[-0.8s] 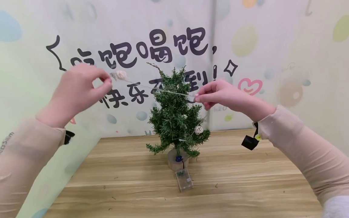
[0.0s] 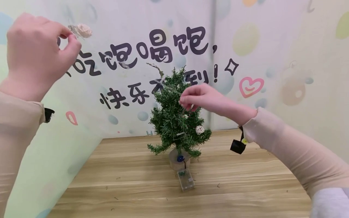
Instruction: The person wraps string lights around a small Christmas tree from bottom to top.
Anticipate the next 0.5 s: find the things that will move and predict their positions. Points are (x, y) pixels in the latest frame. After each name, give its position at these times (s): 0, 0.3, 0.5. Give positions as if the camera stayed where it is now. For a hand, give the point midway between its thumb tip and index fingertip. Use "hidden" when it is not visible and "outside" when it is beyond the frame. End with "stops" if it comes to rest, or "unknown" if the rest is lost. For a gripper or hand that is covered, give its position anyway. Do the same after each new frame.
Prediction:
string lights with white woven balls: (159, 82) (169, 66) (174, 61)
left hand: (69, 37) (84, 26) (103, 21)
right hand: (181, 102) (195, 85) (203, 81)

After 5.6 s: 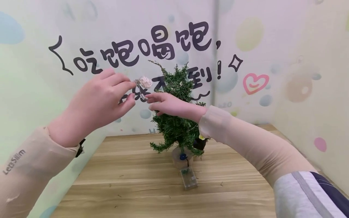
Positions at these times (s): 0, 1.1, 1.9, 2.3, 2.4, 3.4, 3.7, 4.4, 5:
string lights with white woven balls: (146, 96) (168, 96) (181, 100) (192, 95) (193, 96) (191, 86) (191, 85) stops
left hand: (133, 90) (143, 83) (175, 86) (192, 80) (194, 80) (184, 65) (178, 61) (169, 59) (161, 58)
right hand: (146, 101) (174, 100) (180, 109) (187, 100) (189, 100) (190, 91) (191, 91) (191, 94) (191, 95)

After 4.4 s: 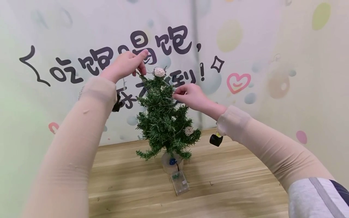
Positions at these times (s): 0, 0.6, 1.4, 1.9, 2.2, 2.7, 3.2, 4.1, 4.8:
string lights with white woven balls: (170, 88) (169, 88) (168, 91) (168, 92) (164, 96) (164, 96) (164, 98) stops
left hand: (147, 64) (138, 64) (133, 69) (140, 87) (143, 91) (141, 88) (143, 87) (154, 85) (150, 90)
right hand: (173, 98) (173, 99) (173, 98) (173, 99) (176, 94) (175, 89) (173, 97) (174, 101) (174, 106)

